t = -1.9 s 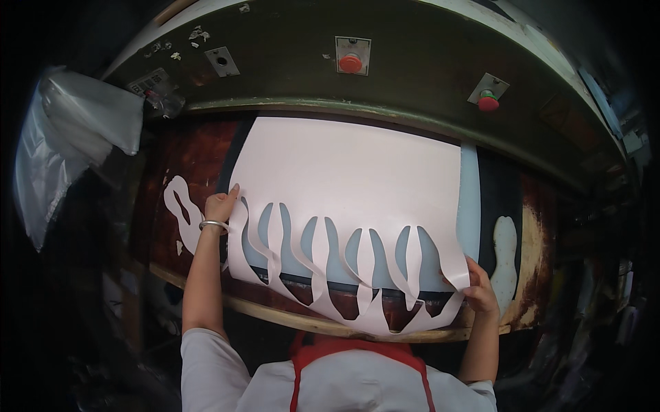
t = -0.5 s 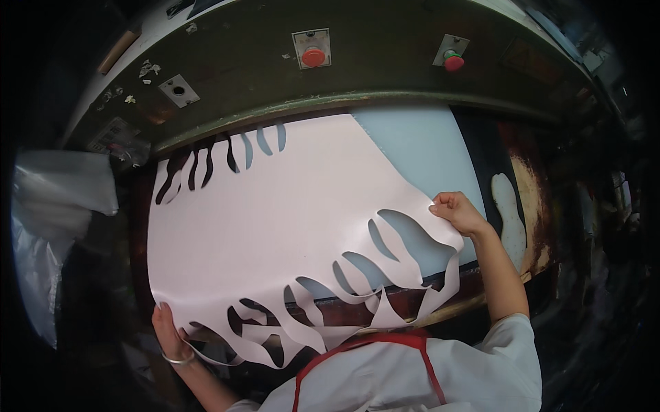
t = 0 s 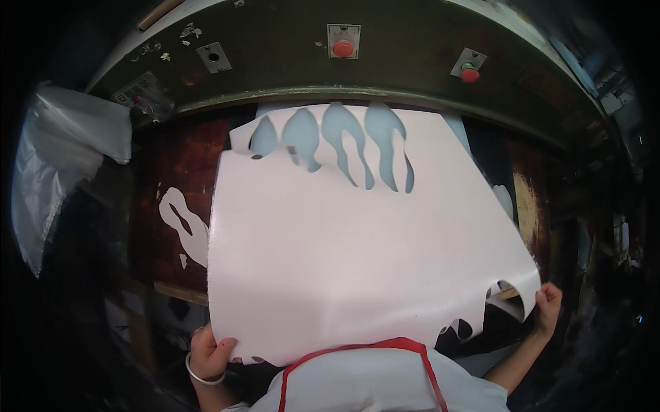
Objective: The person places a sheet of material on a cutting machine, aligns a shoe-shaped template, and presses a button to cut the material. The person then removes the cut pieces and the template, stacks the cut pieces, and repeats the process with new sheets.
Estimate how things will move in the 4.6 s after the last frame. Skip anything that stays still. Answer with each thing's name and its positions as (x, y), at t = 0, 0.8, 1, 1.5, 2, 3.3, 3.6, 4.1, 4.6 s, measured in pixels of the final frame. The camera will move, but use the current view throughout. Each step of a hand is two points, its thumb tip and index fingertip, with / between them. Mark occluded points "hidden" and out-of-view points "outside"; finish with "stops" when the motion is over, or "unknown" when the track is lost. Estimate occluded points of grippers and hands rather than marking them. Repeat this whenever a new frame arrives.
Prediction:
large pale pink sheet: (356, 242) (374, 221) (377, 220) (372, 223) (375, 230) (361, 228) (355, 240) (361, 231) (366, 218)
grey shoe-shaped cutting template: (502, 199) (502, 199) (502, 199) (502, 199) (509, 248) (297, 211) (308, 212) stops
left hand: (232, 332)/(234, 318) (242, 222)/(258, 230) (247, 308)/(264, 300) (256, 252)/(244, 229) (454, 343)/(464, 330) (272, 243)/(265, 219) (260, 247)/(255, 224) (246, 257)/(244, 265) (237, 203)/(247, 198)
right hand: (532, 289)/(531, 291) (486, 257)/(488, 261) (478, 311)/(476, 307) (508, 285)/(516, 280) (496, 279)/(517, 251) (289, 260)/(310, 219) (360, 219)/(381, 199) (487, 143)/(521, 155) (379, 225)/(408, 175)

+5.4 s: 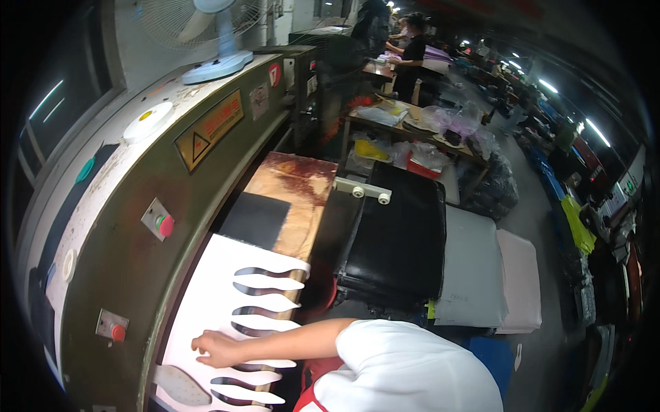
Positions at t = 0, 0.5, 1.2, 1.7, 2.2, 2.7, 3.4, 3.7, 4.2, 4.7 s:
large pale pink sheet: (227, 319) (224, 340) (215, 339) (245, 357) (285, 374) (282, 365) (336, 372) (332, 377) (353, 387) (346, 380)
grey shoe-shaped cutting template: (180, 385) (184, 390) (178, 350) (207, 359) (207, 359) (207, 359) (320, 396) (343, 367) (347, 367) (339, 369)
left hand: outside outside outside/(185, 410) outside outside outside outside outside outside outside
right hand: (205, 365)/(197, 352) (226, 410)/(195, 383) (218, 376)/(190, 351) (256, 272)/(268, 234) (323, 282)/(348, 246) (346, 270)/(344, 262) (367, 409)/(343, 390) (376, 376)/(364, 359) (364, 359)/(352, 334) (349, 282)/(368, 233)

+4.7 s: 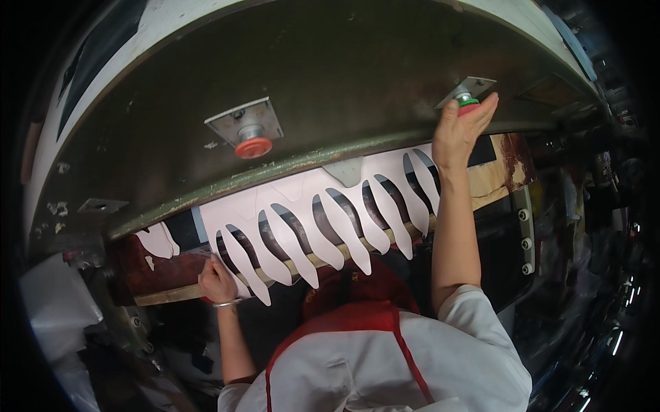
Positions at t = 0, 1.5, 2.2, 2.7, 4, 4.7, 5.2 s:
large pale pink sheet: (325, 206) (335, 231) (339, 239) (330, 233) (328, 244) (373, 268) (383, 285)
grey shoe-shaped cutting template: (345, 170) (360, 228) (426, 219) (401, 187) (407, 226) (502, 250) (503, 259)
left hand: (213, 256)/(218, 265) (254, 329)/(256, 336) (253, 332)/(255, 339) (218, 289)/(224, 296) (221, 318)/(217, 309) (380, 290)/(391, 287) (410, 319)/(419, 300)
right hand: (445, 109)/(493, 103) (368, 282)/(390, 234) (418, 244)/(449, 221) (441, 110)/(498, 106) (389, 265)/(421, 233) (475, 274)/(488, 267) (436, 311)/(426, 310)

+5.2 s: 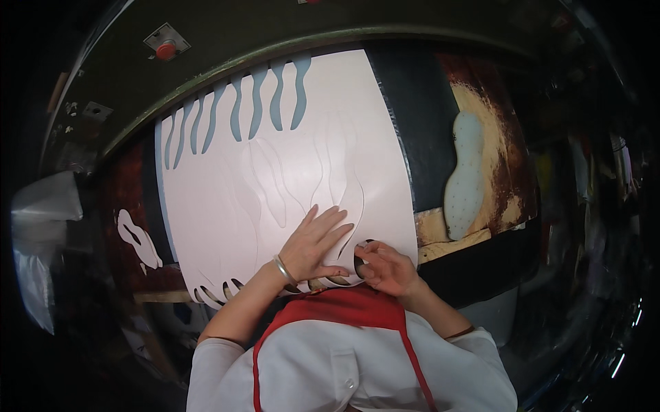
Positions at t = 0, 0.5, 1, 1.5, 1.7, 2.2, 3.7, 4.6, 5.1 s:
large pale pink sheet: (289, 185) (277, 201) (283, 187) (277, 204) (286, 202) (270, 208) (254, 213) (257, 210) (243, 220)
bunch of pink shoe-shaped cut pieces: (340, 191) (275, 149) (241, 101) (326, 158) (162, 62) (271, 224) (209, 243) (149, 164) (53, 158)
left hand: (342, 266)/(345, 227) (227, 135)/(242, 134) (175, 88)/(193, 91) (285, 121)/(287, 133) (121, 63)/(136, 67) (302, 274)/(303, 256) (250, 292)/(252, 276) (107, 154)/(125, 144) (40, 180)/(41, 169)
right hand: (375, 249)/(360, 247) (360, 257)/(366, 252) (340, 198)/(341, 214) (340, 180)/(347, 192) (371, 200)/(372, 212) (340, 213)/(330, 250) (288, 231)/(282, 272) (240, 226)/(249, 242) (231, 281)/(247, 279)

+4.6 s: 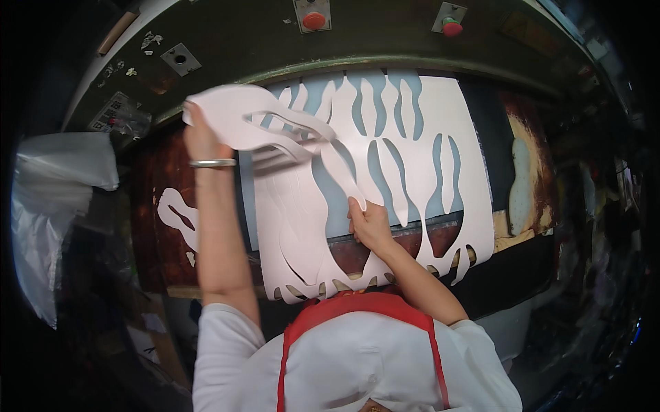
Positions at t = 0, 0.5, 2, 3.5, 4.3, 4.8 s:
large pale pink sheet: (366, 185) (356, 192) (343, 182) (377, 193) (374, 199) (375, 206)
grey shoe-shaped cutting template: (521, 185) (521, 185) (521, 185) (518, 193) (446, 149) (453, 161)
bunch of pink shoe-shaped cut pieces: (258, 122) (128, 74) (108, 200) (180, 239) stops
left hand: (198, 101)/(219, 97) (104, 101)/(103, 93) (87, 230)/(90, 221) (333, 215)/(330, 188) (333, 220)/(330, 192) (318, 211)/(317, 184)
right hand: (349, 198)/(350, 216) (337, 251)/(350, 250) (363, 237)/(361, 228) (499, 231)/(523, 210) (442, 196)/(463, 160) (447, 195)/(472, 165)

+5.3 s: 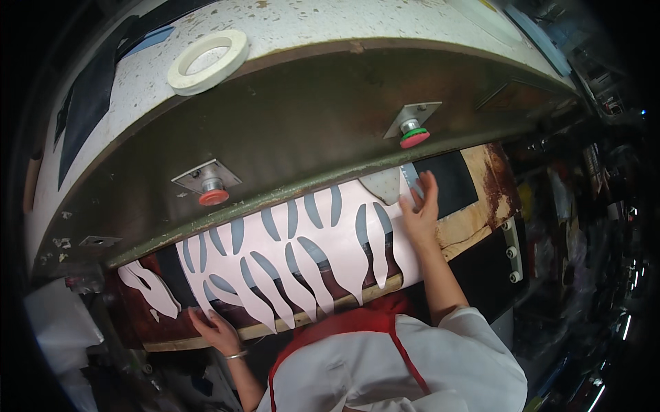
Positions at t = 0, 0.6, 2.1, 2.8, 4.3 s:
large pale pink sheet: (294, 247) (236, 114) (229, 225) (239, 230) (251, 204)
grey shoe-shaped cutting template: (383, 184) hidden (415, 172) (414, 197) hidden
single pink shoe-shaped cut piece: hidden hidden hidden (310, 197) (106, 277)
left hand: (212, 314)/(195, 306) (180, 142)/(168, 142) (167, 303)/(169, 305) (326, 257)/(329, 218) (125, 281)/(110, 269)
right hand: (396, 195)/(429, 166) (359, 42)/(374, 31) (394, 183)/(414, 163) (347, 244)/(343, 203) (357, 190)/(358, 197)

